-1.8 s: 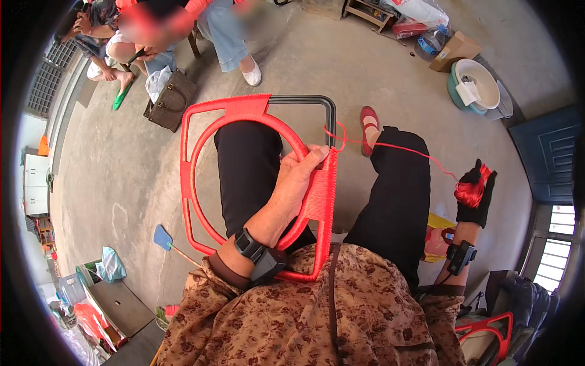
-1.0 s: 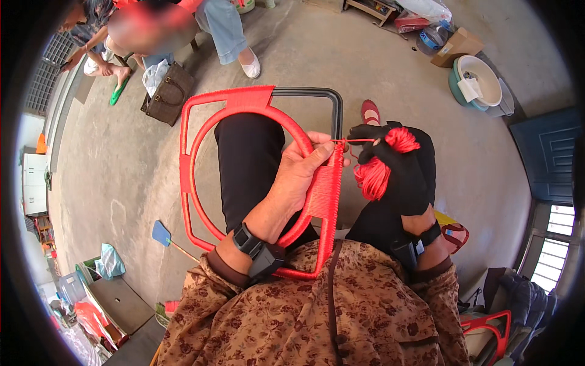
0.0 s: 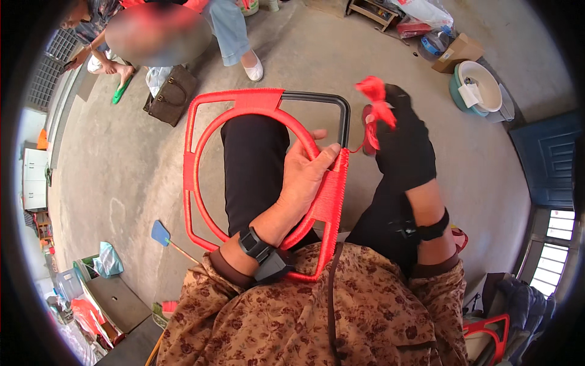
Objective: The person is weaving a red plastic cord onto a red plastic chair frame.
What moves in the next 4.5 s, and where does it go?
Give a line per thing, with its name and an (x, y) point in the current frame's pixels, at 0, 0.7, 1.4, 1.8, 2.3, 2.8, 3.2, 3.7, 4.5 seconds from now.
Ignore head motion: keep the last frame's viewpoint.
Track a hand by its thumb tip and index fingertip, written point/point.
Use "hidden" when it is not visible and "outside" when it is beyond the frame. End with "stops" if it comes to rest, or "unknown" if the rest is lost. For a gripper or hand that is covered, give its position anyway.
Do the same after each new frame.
red cord-wrapped chair frame: (261, 181) (260, 179) (257, 181) (258, 180) (258, 178) (259, 175) (258, 170) (262, 165) (255, 173)
bundle of red plastic cord: (378, 102) (324, 119) (470, 189) (403, 169) (371, 179) (365, 162) (362, 160) (365, 164) (391, 161)
left hand: (336, 146)/(330, 137) (335, 145)/(336, 144) (328, 141)/(328, 143) (329, 143)/(328, 140) (332, 146)/(333, 137) (336, 151)/(332, 145) (334, 152)/(327, 144) (334, 147)/(329, 148) (329, 143)/(329, 150)
right hand: (379, 121)/(386, 103) (351, 143)/(345, 138) (479, 172)/(473, 168) (402, 155)/(397, 141) (356, 168)/(358, 164) (346, 157)/(352, 145) (343, 159)/(347, 146) (349, 159)/(352, 151) (395, 133)/(386, 136)

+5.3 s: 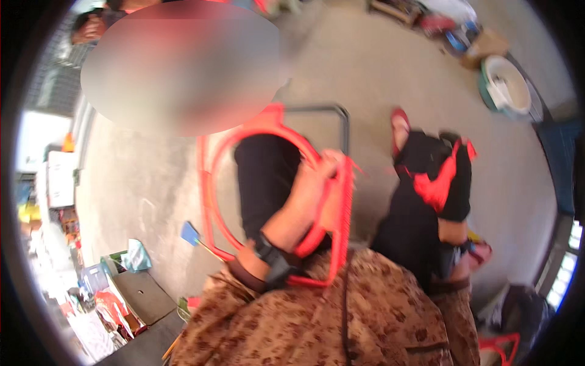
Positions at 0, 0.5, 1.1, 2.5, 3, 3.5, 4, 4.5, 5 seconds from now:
red cord-wrapped chair frame: (270, 192) (257, 209) (260, 213) (259, 211) (257, 203) (263, 186) stops
bundle of red plastic cord: (442, 178) (423, 160) (367, 252) (378, 184) (462, 206) (378, 175) (361, 171) (381, 166) (382, 163)
left hand: (337, 158)/(340, 165) (321, 162)/(328, 170) (328, 184)/(332, 181) (336, 190)/(345, 186) (333, 161)/(341, 166) (335, 155)/(339, 156) (326, 154)/(325, 148) (325, 156)/(326, 148) (324, 155)/(327, 158)
right hand: (453, 148)/(448, 137) (420, 171)/(424, 166) (346, 232)/(337, 215) (392, 189)/(390, 166) (399, 194)/(395, 175) (368, 164)/(359, 153) (343, 162)/(345, 159) (384, 140)/(379, 140) (388, 138)/(386, 143)

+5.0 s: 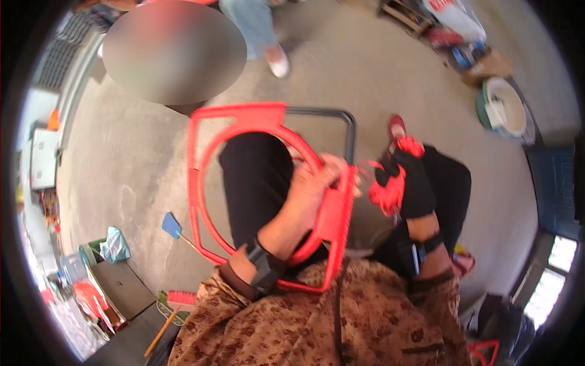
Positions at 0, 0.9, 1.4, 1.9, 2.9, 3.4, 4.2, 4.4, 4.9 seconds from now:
bundle of red plastic cord: (394, 179) (390, 154) (392, 151) (394, 151) (342, 117) (350, 134) (387, 179) (387, 182) (463, 161)
left hand: (339, 167)/(341, 170) (346, 158)/(351, 164) (344, 155)/(349, 162) (343, 153)/(349, 161) (345, 156)/(344, 147) (348, 158)/(349, 162) (346, 161)/(345, 154) (342, 158)/(340, 151) (341, 161)/(344, 166)
right hand: (403, 155)/(399, 160) (379, 151)/(383, 132) (382, 148)/(387, 132) (389, 141)/(393, 132) (361, 130)/(359, 108) (393, 160)/(389, 139) (380, 168)/(373, 162) (366, 166)/(368, 171) (373, 173)/(372, 163)

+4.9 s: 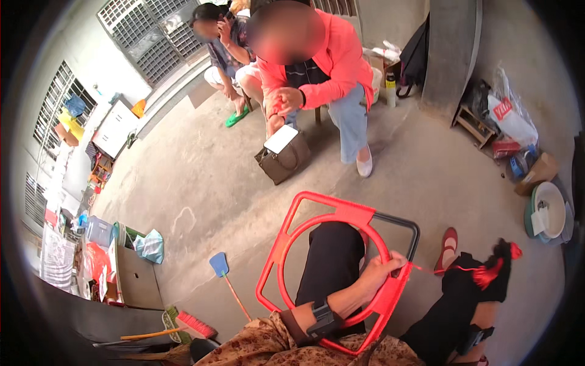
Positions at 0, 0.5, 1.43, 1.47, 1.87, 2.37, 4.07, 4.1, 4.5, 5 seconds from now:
bundle of red plastic cord: (493, 267) (417, 315) (408, 248) (411, 246) (427, 264) (475, 267) (444, 225) (435, 225) (401, 222) (409, 239)
left hand: (403, 259)/(404, 263) (402, 256)/(401, 250) (403, 257)/(404, 256) (403, 257)/(404, 255) (405, 259)/(408, 264) (402, 255)/(404, 261) (403, 258)/(401, 250) (403, 258)/(399, 247) (398, 255)/(400, 247) (403, 258)/(406, 258)
right hand: (423, 273)/(424, 265) (402, 300)/(400, 292) (408, 255)/(410, 241) (413, 255)/(415, 241) (455, 285)/(459, 272) (469, 274)/(472, 257) (444, 243)/(448, 223) (442, 241)/(446, 219) (408, 254)/(403, 240) (428, 251)/(430, 244)

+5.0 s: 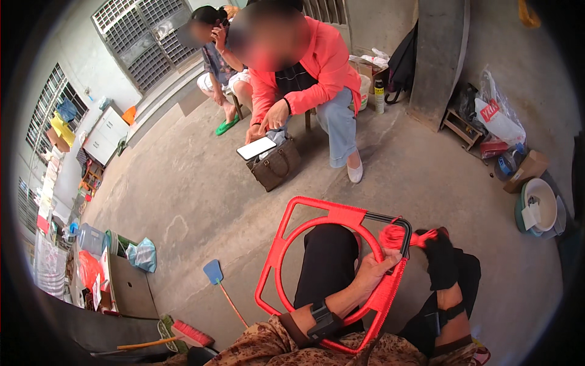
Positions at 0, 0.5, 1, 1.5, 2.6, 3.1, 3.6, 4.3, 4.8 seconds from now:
bundle of red plastic cord: (402, 238) (438, 272) (427, 274) (488, 263) (397, 240) (405, 242) (467, 277) (423, 278) (417, 264)
left hand: (397, 255)/(400, 256) (398, 257)/(396, 252) (397, 256)/(397, 253) (394, 253)/(392, 258) (395, 254)/(396, 252) (396, 254)/(396, 244) (395, 252)/(395, 256) (395, 253)/(396, 249) (396, 252)/(395, 257)
right hand: (421, 248)/(423, 241) (433, 263)/(436, 248) (422, 259)/(416, 256) (509, 246)/(503, 241) (404, 242)/(404, 224) (414, 241)/(417, 226) (482, 274)/(483, 263) (414, 264)/(411, 265) (411, 249)/(410, 258)

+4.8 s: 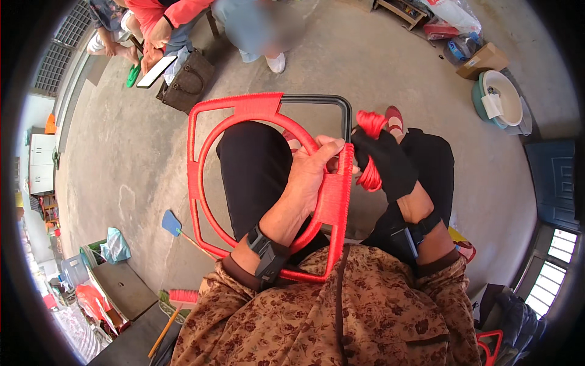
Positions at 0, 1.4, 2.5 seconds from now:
red cord-wrapped chair frame: (263, 185) (281, 180) (286, 182)
bundle of red plastic cord: (370, 154) (366, 183) (371, 181)
left hand: (337, 141)/(338, 148) (311, 182)/(309, 181) (316, 183)/(318, 184)
right hand: (357, 135)/(359, 146) (355, 162)/(347, 167) (361, 161)/(354, 164)

